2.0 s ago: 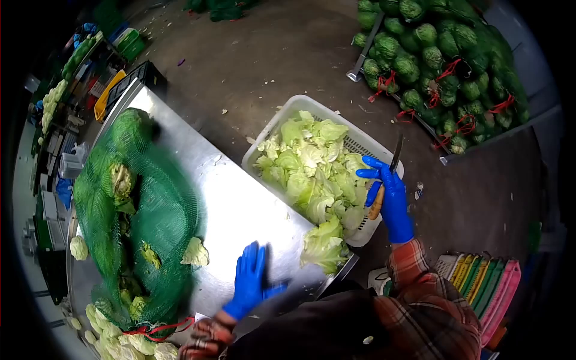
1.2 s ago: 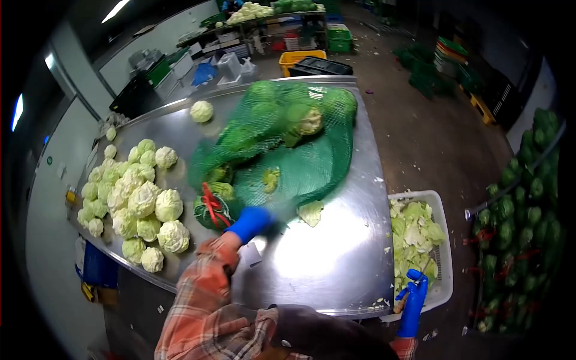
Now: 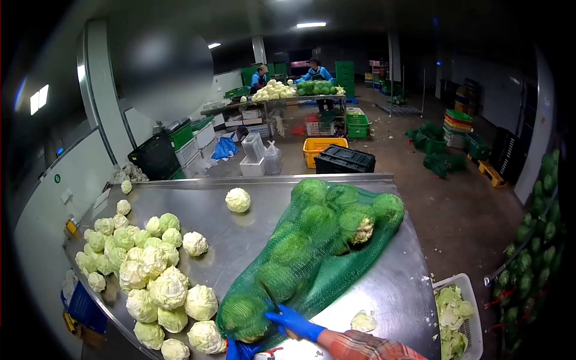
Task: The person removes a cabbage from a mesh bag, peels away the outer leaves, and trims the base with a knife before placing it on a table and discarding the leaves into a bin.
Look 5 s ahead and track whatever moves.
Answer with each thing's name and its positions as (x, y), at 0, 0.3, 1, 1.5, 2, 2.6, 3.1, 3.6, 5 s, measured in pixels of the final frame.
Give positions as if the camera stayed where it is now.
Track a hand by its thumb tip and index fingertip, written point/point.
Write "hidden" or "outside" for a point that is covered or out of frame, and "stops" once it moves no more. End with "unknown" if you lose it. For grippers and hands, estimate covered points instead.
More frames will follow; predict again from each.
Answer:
knife with wooden handle: (278, 311) (325, 310) outside outside outside (414, 353) (414, 358) (401, 350) (403, 355)
green mesh bag of cabbages: (306, 252) (317, 246) (328, 254) (319, 264) stops
cabbage head: (245, 316) (285, 327) outside outside outside (399, 356) (392, 355) (395, 353) outside
left hand: (243, 334)/(243, 328) (255, 327)/(255, 320) outside/(322, 348) outside outside/(396, 349) outside/(394, 340) (392, 357)/(376, 335) (395, 357)/(380, 333) outside/(371, 344)
right hand: (266, 316)/(267, 311) (316, 309)/(314, 313) outside outside outside (417, 350)/(407, 347) outside/(413, 352) outside/(406, 352) outside/(404, 349)

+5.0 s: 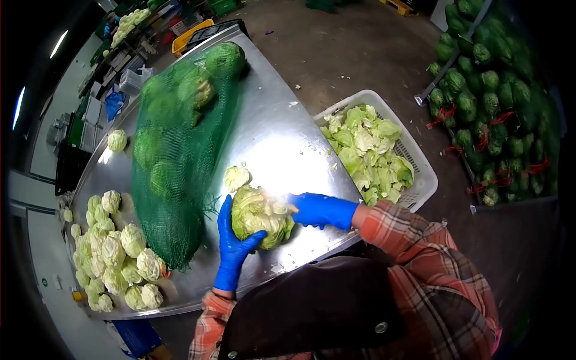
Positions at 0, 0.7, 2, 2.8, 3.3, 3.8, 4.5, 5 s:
knife with wooden handle: (279, 202) (347, 155) (276, 163) (289, 180) (279, 157) (310, 156) (311, 159) (275, 178)
cabbage head: (262, 218) (261, 206) (270, 214) (270, 202) (272, 191) (251, 207) (271, 220) (272, 226)
cabbage base with dark green outer leaf: hidden (303, 151) (350, 130) stops
bunch of loose cabbage leaves: hidden hidden hidden (256, 157) (256, 157) (272, 166) (279, 165) (279, 165)
left hand: (264, 233)/(228, 200) (249, 202)/(233, 172) (266, 221)/(235, 198) (267, 207)/(245, 193) (265, 186)/(250, 179) (230, 214)/(238, 204) (264, 229)/(246, 198) (268, 234)/(252, 202)
right hand: (294, 215)/(280, 194) (341, 151)/(337, 150) (278, 181)/(278, 179) (292, 192)/(293, 173) (288, 160)/(290, 166) (297, 166)/(307, 142) (306, 172)/(307, 173) (273, 202)/(279, 186)

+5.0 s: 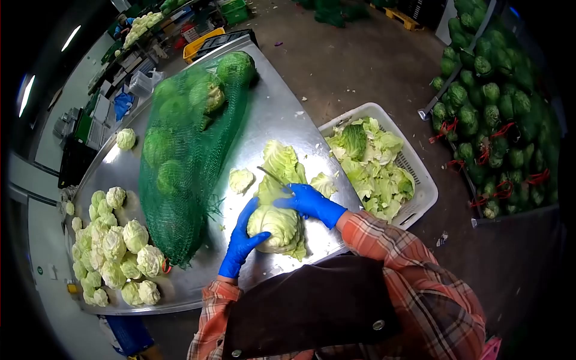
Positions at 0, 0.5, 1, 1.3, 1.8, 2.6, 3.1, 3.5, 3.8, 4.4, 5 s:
knife with wooden handle: (279, 182) (311, 183) (310, 168) (314, 175) (304, 189) (330, 174) (301, 194) (314, 175) (317, 173) (304, 181) (289, 190)
cabbage head: (274, 227) (269, 220) (282, 217) (279, 206) (289, 201) (261, 216) (286, 220) (287, 228) (268, 235) (234, 230) (275, 211)
bunch of loose cabbage leaves: (284, 169) (276, 174) (280, 175) (268, 168) (268, 168) (286, 187) (274, 179) (282, 184) (283, 193) (287, 186) (372, 164)
left hand: (270, 234)/(256, 203) (241, 225)/(253, 218) (285, 227)/(259, 198) (277, 210)/(250, 195) (295, 199)/(264, 175) (249, 222)/(238, 208) (293, 241)/(259, 204) (287, 254)/(267, 211) (290, 252)/(270, 212) (231, 244)/(210, 220) (263, 216)/(253, 206)
right hand: (276, 204)/(282, 190) (301, 197)/(305, 176) (304, 183)/(307, 183) (308, 179)/(305, 174) (310, 197)/(314, 183) (313, 182)/(325, 169) (288, 212)/(287, 193) (310, 190)/(310, 186) (312, 185)/(318, 188) (263, 206)/(265, 214) (295, 205)/(295, 195)

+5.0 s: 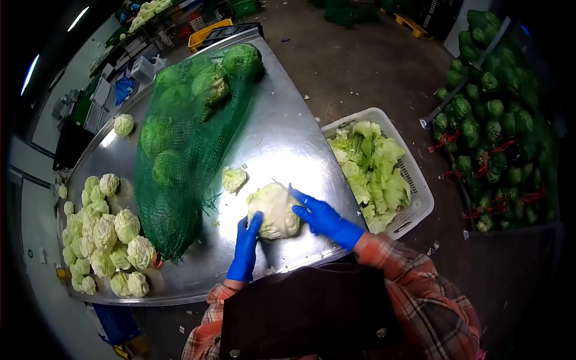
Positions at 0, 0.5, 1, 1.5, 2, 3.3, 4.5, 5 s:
knife with wooden handle: (290, 191) (291, 180) (314, 173) (289, 186) (296, 173) (287, 198) (301, 164) (314, 184)
cabbage head: (274, 211) (278, 202) (257, 214) (278, 215) (276, 225) (269, 209) (281, 199) (253, 221)
bunch of pale cabbage leaves: hidden hidden (300, 193) (314, 211) (314, 215) (283, 171) (283, 171) (285, 190)
left hand: (261, 216)/(251, 205) (283, 208)/(251, 193) (251, 226)/(240, 212) (288, 232)/(250, 198) (278, 249)/(258, 203) (257, 216)/(239, 206) (279, 205)/(252, 185) (253, 231)/(227, 222)
right hand: (295, 207)/(294, 196) (292, 182)/(295, 175) (310, 186)/(316, 161) (283, 194)/(283, 176) (294, 189)/(299, 195) (286, 212)/(285, 190) (305, 170)/(302, 183) (310, 195)/(317, 188)

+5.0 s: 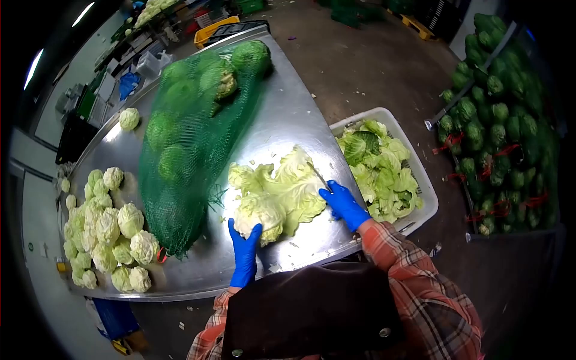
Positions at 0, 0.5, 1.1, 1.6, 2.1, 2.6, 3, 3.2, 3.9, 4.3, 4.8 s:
knife with wooden handle: (322, 182) (294, 178) (299, 186) (285, 208) (286, 199) (294, 202) (319, 164) (334, 178) (283, 199) (320, 164) (340, 177)
cabbage head: (260, 217) (274, 211) (256, 231) (264, 230) (263, 213) (287, 212) (299, 208) (278, 213) (284, 212) (291, 219) (268, 234)
bunch of pale cabbage leaves: (293, 187) (294, 180) (299, 196) (299, 182) (299, 182) (299, 182) (313, 170) (316, 184) (328, 176) (315, 189) (322, 195)
left hand: (260, 227)/(233, 218) (291, 222)/(241, 201) (272, 250)/(245, 205) (267, 240)/(249, 213) (248, 218)/(226, 202) (295, 220)/(261, 192) (311, 224)/(269, 192) (277, 220)/(254, 202) (303, 228)/(257, 197) (300, 245)/(266, 201) (272, 247)/(247, 214)
right hand: (318, 192)/(324, 185) (290, 187)/(291, 174) (293, 196)/(300, 194) (279, 216)/(279, 200) (288, 212)/(285, 188) (303, 212)/(304, 186) (318, 170)/(318, 169) (334, 175)/(329, 182) (292, 205)/(289, 178) (307, 175)/(309, 173) (329, 183)/(338, 173)

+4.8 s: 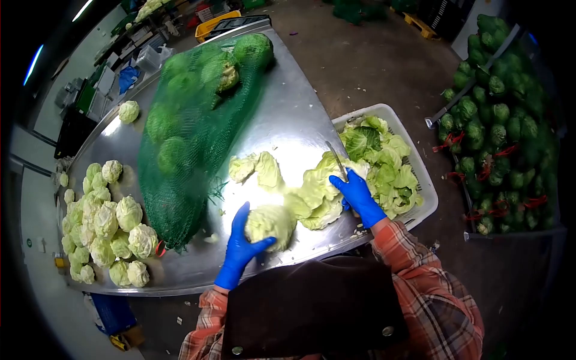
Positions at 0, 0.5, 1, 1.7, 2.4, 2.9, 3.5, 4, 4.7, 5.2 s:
knife with wooden handle: (342, 171) (294, 196) (287, 189) (287, 195) (288, 202) hidden hidden hidden (239, 166) hidden
cabbage head: (269, 228) (278, 214) (281, 203) (275, 212) (269, 220) (278, 223) (255, 211) (246, 222) (219, 266) (222, 271)
bunch of pale cabbage leaves: (324, 189) (333, 176) (333, 176) (333, 176) (333, 176) (333, 176) (329, 183) (325, 187) (316, 186) (400, 172)
left hand: (273, 240)/(248, 207) (284, 225)/(249, 200) (276, 203)/(259, 186) (259, 202)/(250, 191) (286, 234)/(240, 209) (290, 244)/(257, 210) (245, 208)/(236, 200) (237, 224)/(230, 210) (202, 250)/(229, 242) (246, 243)/(270, 241)
right hand: (331, 177)/(340, 167) (294, 213)/(291, 187) (296, 196)/(295, 181) (297, 192)/(294, 194) (293, 206)/(298, 177) (284, 212)/(287, 180) (290, 225)/(304, 182) (276, 220)/(277, 209) (241, 184)/(243, 165) (373, 171)/(375, 151)

